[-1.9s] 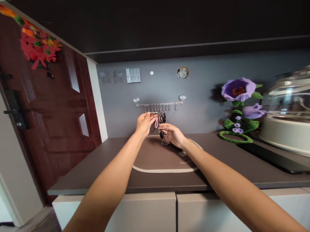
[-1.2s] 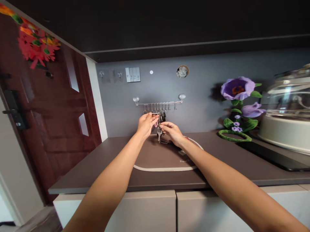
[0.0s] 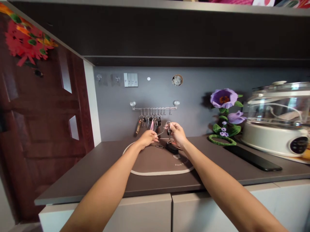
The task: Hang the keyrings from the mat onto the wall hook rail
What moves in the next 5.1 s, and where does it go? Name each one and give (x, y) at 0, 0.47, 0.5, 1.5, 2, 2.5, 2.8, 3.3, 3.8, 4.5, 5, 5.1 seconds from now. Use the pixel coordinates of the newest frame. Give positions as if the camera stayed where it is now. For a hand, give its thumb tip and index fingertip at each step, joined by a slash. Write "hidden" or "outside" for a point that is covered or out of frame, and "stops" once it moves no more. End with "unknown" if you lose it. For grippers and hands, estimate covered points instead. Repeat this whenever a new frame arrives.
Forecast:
bunch of black and metal keys: (169, 130) (168, 123) (168, 123) (163, 122) stops
black car fob keyring with red tag: (172, 148) (172, 148) (172, 148) (172, 148) (172, 148) (170, 146) (170, 146) (169, 145) (171, 140) (174, 134) stops
left hand: (157, 136)/(157, 136) (160, 144)/(159, 146) (159, 144)/(159, 145) (155, 143)/(155, 144) (157, 143)/(158, 145) (159, 145)/(160, 143) (159, 145)/(160, 143) (159, 143)/(160, 142) (164, 144)/(164, 145) (169, 144)/(170, 138) (169, 141)/(169, 135) (170, 142)/(169, 135)
right hand: (170, 123)/(170, 125) (166, 117)/(167, 117) (165, 116)/(166, 117) (163, 118)/(163, 117) (167, 129)/(167, 127) (168, 149)/(168, 146) (167, 151)/(167, 146) (169, 142)/(168, 143) (173, 134)/(173, 140) (178, 128)/(176, 132) stops

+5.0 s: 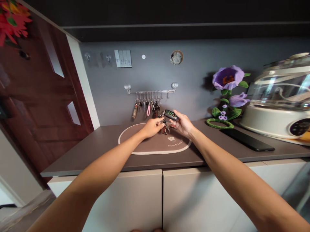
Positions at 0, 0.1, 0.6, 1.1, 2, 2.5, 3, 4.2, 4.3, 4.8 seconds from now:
black car fob keyring with red tag: (169, 116) (169, 116) (168, 118) (165, 122) (162, 127) (163, 127) (165, 119) (163, 108) stops
left hand: (165, 124)/(165, 118) (166, 124)/(166, 118) (162, 120)/(161, 122) (158, 114)/(158, 115) (161, 115)/(160, 116) (162, 116)/(161, 117) (157, 115)/(156, 114) (155, 116)/(153, 114) (155, 116)/(153, 114) (158, 120)/(156, 116)
right hand: (174, 111)/(172, 113) (174, 111)/(171, 113) (173, 113)/(173, 115) (169, 119)/(167, 118) (163, 120)/(162, 119) (165, 117)/(164, 118) (168, 107)/(168, 110) (166, 97)/(165, 100) (166, 98)/(165, 101) (167, 102)/(166, 103)

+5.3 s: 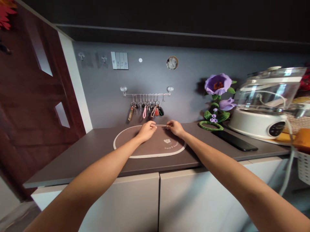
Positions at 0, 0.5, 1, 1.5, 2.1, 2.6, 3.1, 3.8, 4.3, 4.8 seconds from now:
small key with red tag: (168, 127) (166, 127) (166, 127) (166, 127) (166, 124) (166, 109) (167, 102) (166, 107) stops
left hand: (157, 128)/(157, 124) (157, 130)/(157, 127) (156, 128)/(155, 126) (155, 127)/(155, 125) (155, 126)/(154, 125) (153, 122)/(154, 125) (153, 122)/(154, 125) (153, 120)/(150, 114) (149, 129)/(134, 105) (136, 128)/(126, 111)
right hand: (167, 126)/(166, 124) (167, 127)/(164, 127) (165, 127)/(164, 129) (164, 124)/(165, 126) (166, 119)/(166, 120) (167, 103)/(166, 105) (167, 98)/(165, 99) (167, 104)/(167, 103) unknown

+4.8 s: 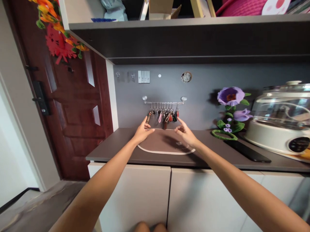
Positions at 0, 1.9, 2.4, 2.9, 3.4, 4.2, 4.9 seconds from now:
keyring with brown-gold cylindrical charm: (149, 117) hidden (146, 133) (146, 139) hidden hidden (146, 137)
keyring with pink loop strap: (160, 117) hidden (150, 137) stops
black car fob keyring with red tag: (172, 118) (170, 114) (170, 136) (172, 139) (181, 137) stops
small key with red tag: (177, 114) (171, 109) hidden hidden hidden hidden hidden
keyring with brown leather strap: (165, 124) (166, 117) (162, 133) (162, 133) hidden hidden hidden
right hand: (176, 129)/(178, 118) (176, 106)/(169, 106) (172, 125)/(172, 129) (175, 131)/(173, 131) (164, 126)/(166, 140) (167, 125)/(168, 137) (152, 122)/(152, 123)

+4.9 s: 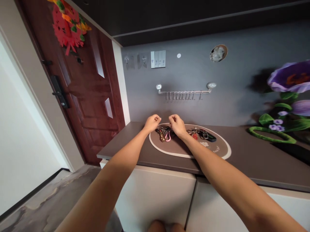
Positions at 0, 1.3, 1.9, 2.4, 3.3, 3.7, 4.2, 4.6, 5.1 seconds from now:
small black-headed key on a ring: (158, 131) (158, 131) (159, 126) (160, 125) (166, 120) (166, 103) (165, 101) (165, 104) (166, 105)
left hand: (161, 119)/(161, 121) (158, 127)/(158, 129) (159, 120)/(159, 122) (160, 118)/(159, 120) (159, 119)/(159, 122) (161, 122)/(161, 125) stops
right hand: (170, 117)/(169, 118) (166, 126)/(164, 126) (164, 126)/(163, 126) (163, 123)/(162, 122) (168, 116)/(168, 118) (170, 100)/(169, 101) (169, 99)/(169, 99) (169, 101)/(169, 101) (171, 107)/(170, 106)

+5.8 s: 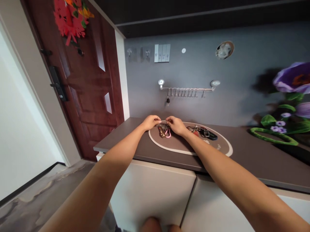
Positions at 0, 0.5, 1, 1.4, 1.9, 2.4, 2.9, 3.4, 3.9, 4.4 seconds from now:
keyring with brown-gold cylindrical charm: (162, 131) (162, 131) (161, 131) (161, 129) (161, 128) (161, 128) (162, 125) (163, 117) (167, 102) (167, 103)
left hand: (161, 122)/(161, 122) (160, 124)/(159, 126) (160, 118)/(160, 121) (159, 115)/(160, 117) (159, 112)/(160, 114) (160, 112)/(161, 114) (162, 112)/(163, 114) (160, 113)/(161, 119) (164, 117)/(163, 123) (165, 117)/(163, 124)
right hand: (168, 123)/(166, 121) (166, 124)/(164, 124) (165, 124)/(163, 124) (164, 121)/(162, 121) (162, 117)/(162, 116) (164, 116)/(162, 117) (168, 113)/(166, 115) (171, 108)/(170, 110) (174, 95)/(173, 97) (175, 97)/(174, 97)

